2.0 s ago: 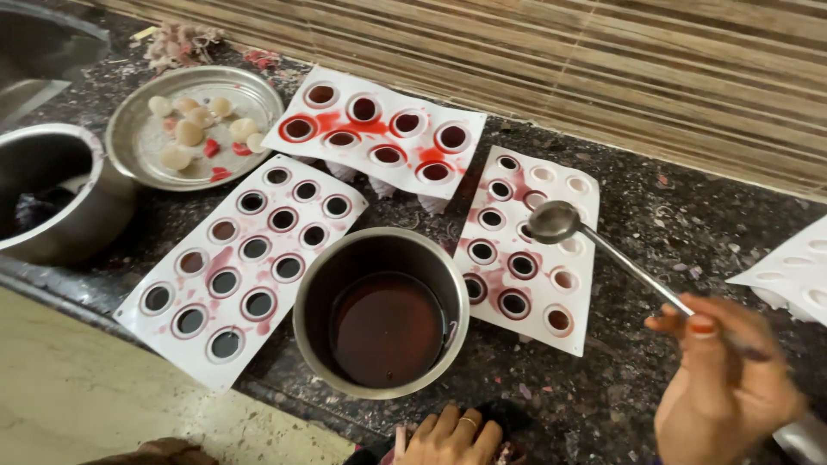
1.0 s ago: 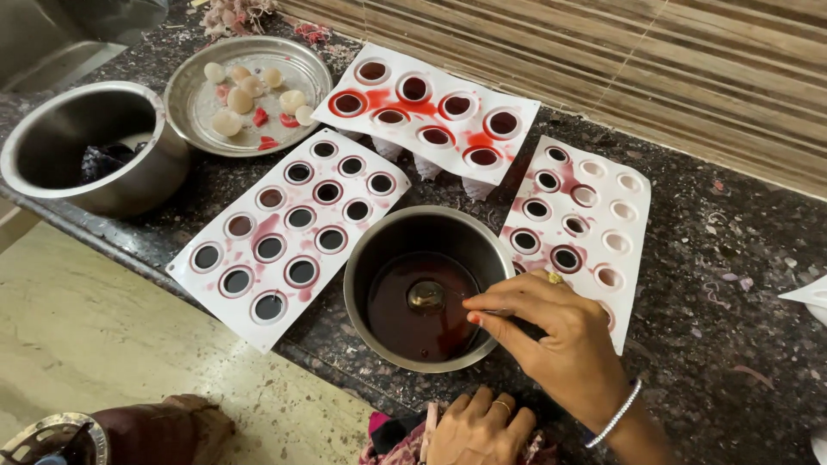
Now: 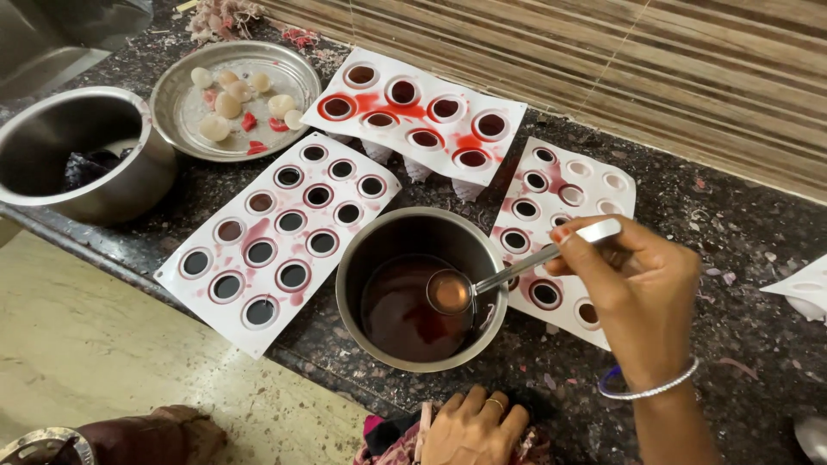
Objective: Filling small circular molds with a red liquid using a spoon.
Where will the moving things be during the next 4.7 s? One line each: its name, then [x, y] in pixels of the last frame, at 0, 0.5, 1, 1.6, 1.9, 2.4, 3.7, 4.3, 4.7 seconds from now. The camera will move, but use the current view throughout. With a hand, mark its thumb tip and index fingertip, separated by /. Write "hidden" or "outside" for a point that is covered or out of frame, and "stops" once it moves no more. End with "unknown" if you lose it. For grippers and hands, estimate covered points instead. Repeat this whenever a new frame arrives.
small steel measuring spoon: [514, 269] [561, 255] [633, 251] [708, 257] [699, 260] [690, 259] [661, 273] [648, 289] [676, 261]
pink patterned cloth: [408, 442] [410, 441] [412, 435] [426, 426] [428, 425] [428, 424] [429, 418] [425, 428] [415, 439]
left hand: [514, 428]/[511, 416] [539, 443]/[510, 417] [514, 429]/[509, 414] [518, 430]/[505, 417] [512, 426]/[504, 416] [518, 427]/[507, 411] [516, 419]/[505, 404] [542, 445]/[509, 412] [538, 456]/[516, 415]
right hand: [566, 237]/[561, 226] [619, 217]/[615, 211] [708, 206]/[705, 204] [781, 242]/[776, 240] [761, 247]/[763, 241] [746, 253]/[746, 247] [686, 304]/[695, 295] [657, 333]/[661, 321] [739, 276]/[733, 276]

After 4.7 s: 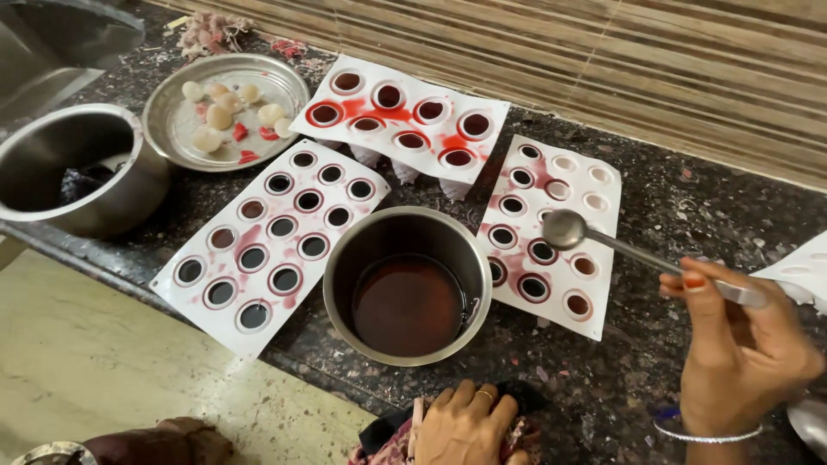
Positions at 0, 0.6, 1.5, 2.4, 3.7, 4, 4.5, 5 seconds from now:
small steel measuring spoon: [640, 254] [445, 283] [482, 296] [543, 223] [653, 257] [634, 262] [622, 269] [639, 272]
pink patterned cloth: [401, 442] [393, 460] outside [328, 388] [320, 380] [320, 382] [335, 379] [331, 389]
steel saucepan of red liquid: [407, 285] [407, 285] [407, 285] [407, 285] [391, 290] [386, 290] [399, 284] [390, 297]
left hand: [522, 454]/[500, 414] [514, 452]/[499, 407] outside/[291, 447] [283, 331]/[269, 317] [288, 338]/[286, 333] [295, 340]/[289, 331] [307, 343]/[298, 328] [305, 359]/[290, 348]
right hand: [698, 267]/[693, 267] [465, 292]/[463, 274] [524, 265]/[516, 252] [602, 200]/[598, 191] [689, 259]/[690, 243] [658, 276]/[665, 264] [635, 307]/[642, 293] [664, 307]/[671, 294]

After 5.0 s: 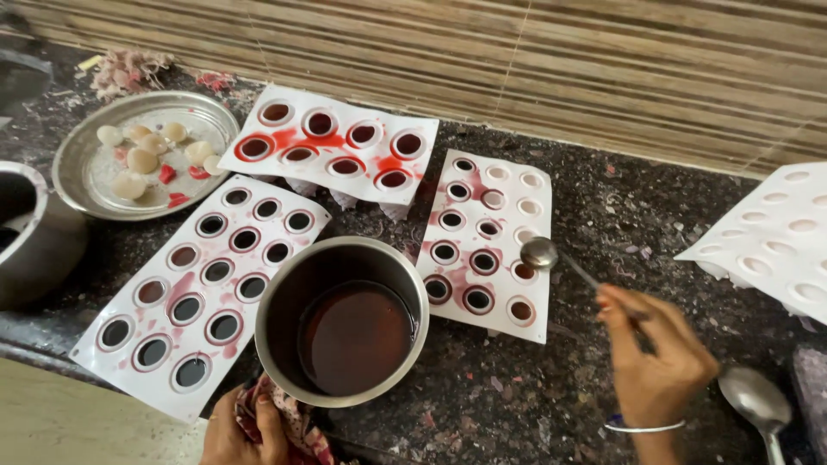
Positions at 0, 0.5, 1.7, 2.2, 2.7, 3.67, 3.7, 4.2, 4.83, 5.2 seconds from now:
small steel measuring spoon: [579, 271] [562, 241] [391, 307] [426, 270] [452, 252] [620, 231] [620, 231] [602, 234] [623, 217] [613, 201]
pink patterned cloth: [292, 424] [315, 421] [321, 434] [318, 436] [320, 436] [311, 412] stops
steel saucepan of red liquid: [342, 322] [358, 307] [354, 304] [353, 306] [350, 307] [350, 310] [350, 310] stops
left hand: [261, 396]/[244, 386] [275, 385]/[260, 372] [273, 384]/[259, 375] [274, 386]/[262, 376] [275, 385]/[262, 373] [286, 379]/[275, 370] stops
right hand: [605, 303]/[609, 290] [633, 241]/[630, 237] [410, 279]/[409, 268] [455, 223]/[461, 226] [489, 202]/[489, 199] [661, 199]/[664, 202] [661, 200]/[663, 202] [633, 204]/[639, 201] [667, 184]/[670, 193] [650, 170]/[655, 172]

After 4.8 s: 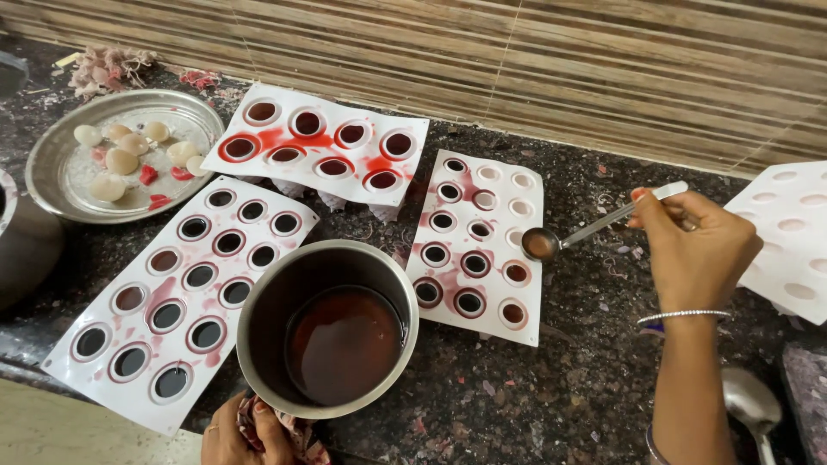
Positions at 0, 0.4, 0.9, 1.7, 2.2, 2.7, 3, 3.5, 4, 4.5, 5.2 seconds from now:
small steel measuring spoon: [598, 223] [588, 208] [560, 212] [529, 245] [469, 236] [358, 314] [363, 319] [384, 300] [417, 262] [439, 250] [545, 221]
pink patterned cloth: [292, 437] [291, 437] [290, 439] [291, 443] [296, 453] [299, 457] [298, 457] [295, 452] [297, 453] [297, 453] [294, 446]
right hand: [639, 191]/[642, 199] [623, 176]/[627, 178] [579, 195]/[585, 201] [534, 257]/[535, 252] [530, 220]/[528, 220] [381, 319]/[380, 305] [377, 326]/[377, 310] [417, 262]/[422, 263] [453, 216]/[456, 216] [477, 203]/[481, 205] [592, 177]/[596, 176]

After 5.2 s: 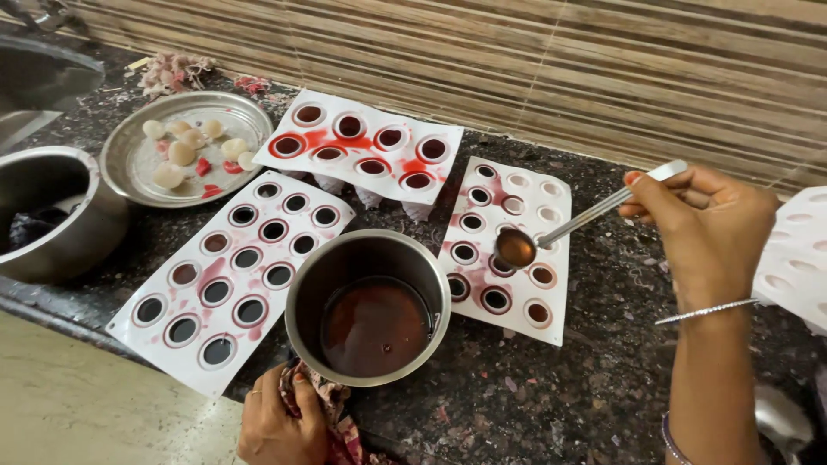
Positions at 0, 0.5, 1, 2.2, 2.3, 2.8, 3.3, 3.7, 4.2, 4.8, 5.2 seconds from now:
small steel measuring spoon: [584, 217] [628, 213] [612, 211] [592, 213] [590, 214] [585, 215] [572, 219] [568, 220] [553, 224] [614, 206] [601, 216]
right hand: [633, 177]/[637, 176] [678, 178]/[681, 178] [644, 178]/[650, 182] [604, 180]/[619, 190] [600, 180]/[616, 188] [589, 186]/[606, 191] [576, 191]/[592, 197] [571, 197]/[588, 206] [549, 214]/[566, 214] [651, 187]/[654, 194] [636, 216]/[641, 219]

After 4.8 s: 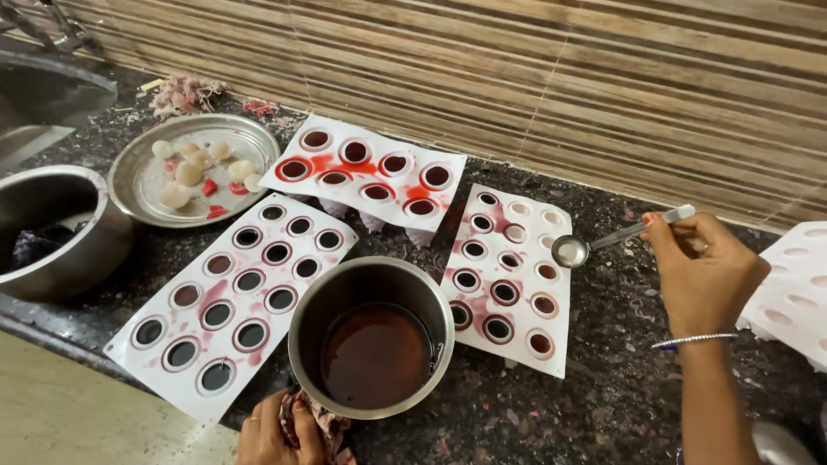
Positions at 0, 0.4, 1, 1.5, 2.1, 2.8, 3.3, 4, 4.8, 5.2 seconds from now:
small steel measuring spoon: [618, 235] [605, 244] [592, 262] [602, 267] [611, 264] [595, 258] [435, 299] [393, 325] [462, 282] [476, 276]
pink patterned cloth: [326, 431] [330, 428] [327, 426] [330, 428] [329, 431] [332, 438] [332, 443] stops
steel saucepan of red liquid: [371, 337] [375, 331] [374, 326] [372, 326] [373, 326] [379, 322] stops
right hand: [654, 219]/[657, 225] [639, 246]/[644, 249] [609, 276]/[620, 280] [622, 284]/[635, 288] [630, 286]/[642, 288] [643, 275]/[646, 273] [479, 285]/[482, 285] [401, 325]/[413, 317] [498, 238]/[503, 245] [514, 228]/[522, 234]

